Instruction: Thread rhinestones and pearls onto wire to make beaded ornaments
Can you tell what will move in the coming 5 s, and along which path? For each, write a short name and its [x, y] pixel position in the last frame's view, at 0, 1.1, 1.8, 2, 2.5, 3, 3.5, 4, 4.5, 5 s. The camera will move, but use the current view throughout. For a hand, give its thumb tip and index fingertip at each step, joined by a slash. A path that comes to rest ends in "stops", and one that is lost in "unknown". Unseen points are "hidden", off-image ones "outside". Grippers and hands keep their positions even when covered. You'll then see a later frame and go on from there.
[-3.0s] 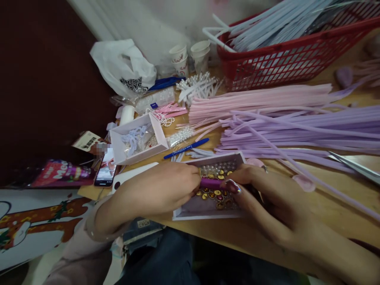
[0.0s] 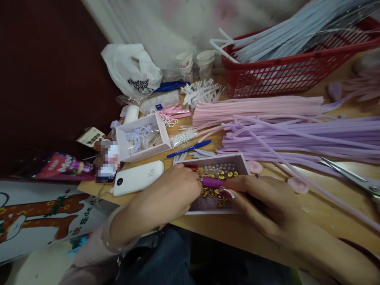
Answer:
thin silver wire: [224, 189] [221, 186] [222, 188] [222, 190] [229, 198] [232, 191] [238, 187] [238, 189] [234, 188] [222, 188]
left hand: [193, 191]/[193, 199] [217, 172]/[209, 192] [218, 175]/[210, 195] [220, 176]/[209, 196] [230, 177]/[217, 198] [234, 179]/[222, 195] [197, 187]/[197, 193] [197, 197]/[197, 206] unknown
right hand: [229, 190]/[221, 198] [232, 194]/[219, 196] [232, 194]/[220, 199] [232, 195]/[229, 209] [227, 201]/[222, 197] [230, 194]/[226, 195] [240, 190]/[233, 197] [237, 190]/[225, 192] [235, 190]/[223, 192] [232, 191]/[219, 194]

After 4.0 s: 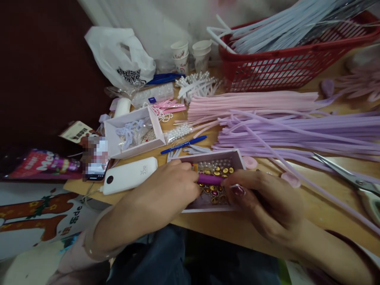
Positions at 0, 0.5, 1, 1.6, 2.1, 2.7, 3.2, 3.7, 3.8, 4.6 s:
thin silver wire: [234, 186] [231, 185] [218, 185] [224, 177] [222, 178] [221, 178] [221, 176] [225, 178] [225, 176] [223, 172]
right hand: [233, 187]/[221, 190] [231, 187]/[219, 190] [228, 188]/[215, 191] [233, 182]/[220, 185] [231, 187]/[221, 191] [229, 188]/[220, 192] [227, 186]/[219, 187] [225, 183]/[219, 180] [227, 182]/[220, 184] [228, 180]/[223, 183]

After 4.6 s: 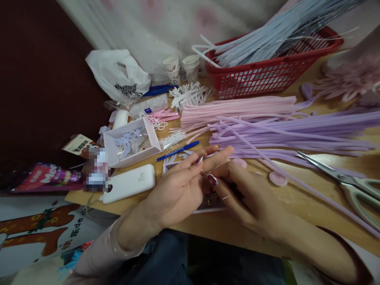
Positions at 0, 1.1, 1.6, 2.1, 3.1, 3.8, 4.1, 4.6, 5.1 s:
thin silver wire: [210, 174] [215, 172] [224, 173] [220, 173] [212, 178] [211, 181] [212, 179] [224, 177] [220, 178]
left hand: [206, 160]/[217, 149] [198, 166]/[206, 163] unknown
right hand: [215, 182]/[210, 184] [218, 180]/[216, 183] [225, 182]/[219, 180] [221, 179]/[216, 180] [217, 186]/[212, 190] [211, 192]/[213, 191] [217, 186]/[212, 189] [220, 182]/[215, 182] [221, 181]/[211, 179]

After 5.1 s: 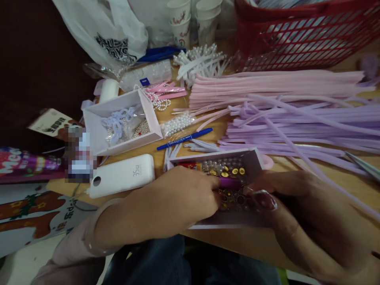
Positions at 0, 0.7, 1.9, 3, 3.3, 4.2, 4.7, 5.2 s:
thin silver wire: [258, 192] [246, 189] [239, 192] [291, 197] [295, 182] [262, 176] [280, 173] [283, 183]
left hand: [211, 200]/[212, 209] [223, 167]/[218, 187] [238, 173]/[226, 199] [296, 205]/[291, 198] [304, 180]/[282, 177] [218, 175]/[227, 177] [190, 188]/[187, 198] [193, 189]/[190, 200]
right hand: [256, 195]/[244, 193] [252, 199]/[243, 203] [253, 204]/[243, 211] [267, 192]/[270, 215] [294, 189]/[301, 219] [309, 190]/[282, 195] [288, 182]/[275, 193] [295, 189]/[284, 211]

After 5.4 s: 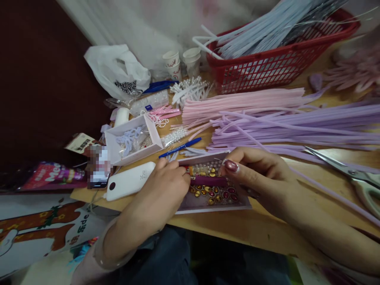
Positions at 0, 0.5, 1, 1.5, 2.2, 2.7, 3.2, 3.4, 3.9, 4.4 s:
thin silver wire: [224, 162] [212, 177] [210, 178] [210, 179] [210, 184] [218, 180] [223, 172] [221, 178] [222, 173] [221, 172]
left hand: [185, 183]/[186, 192] [195, 160]/[190, 181] [202, 163]/[193, 187] [201, 163]/[195, 187] [204, 162]/[197, 187] [209, 165]/[201, 188] [188, 179]/[190, 182] [189, 187]/[189, 193] [188, 192]/[188, 199] [192, 188]/[194, 195]
right hand: [225, 164]/[228, 178] [216, 182]/[218, 198] [216, 182]/[216, 197] [215, 182]/[214, 198] [213, 185]/[206, 187] [218, 181]/[212, 188] [223, 178]/[219, 185] [221, 181]/[214, 184] [222, 179]/[216, 181] [221, 177]/[216, 182]

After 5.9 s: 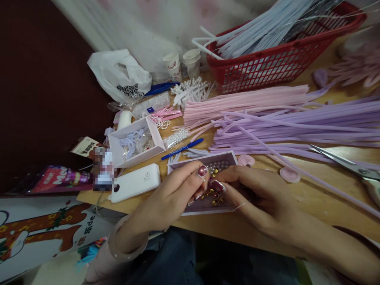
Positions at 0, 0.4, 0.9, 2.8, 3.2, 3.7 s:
thin silver wire: [215, 180] [214, 185] [218, 183] hidden [243, 151] [245, 150]
left hand: [205, 169]/[202, 191] [211, 168]/[206, 192] [217, 164]/[208, 187] [195, 184]/[198, 195] [204, 198]/[203, 207] unknown
right hand: [220, 185]/[213, 194] [219, 188]/[213, 187] [215, 192]/[213, 187] unknown

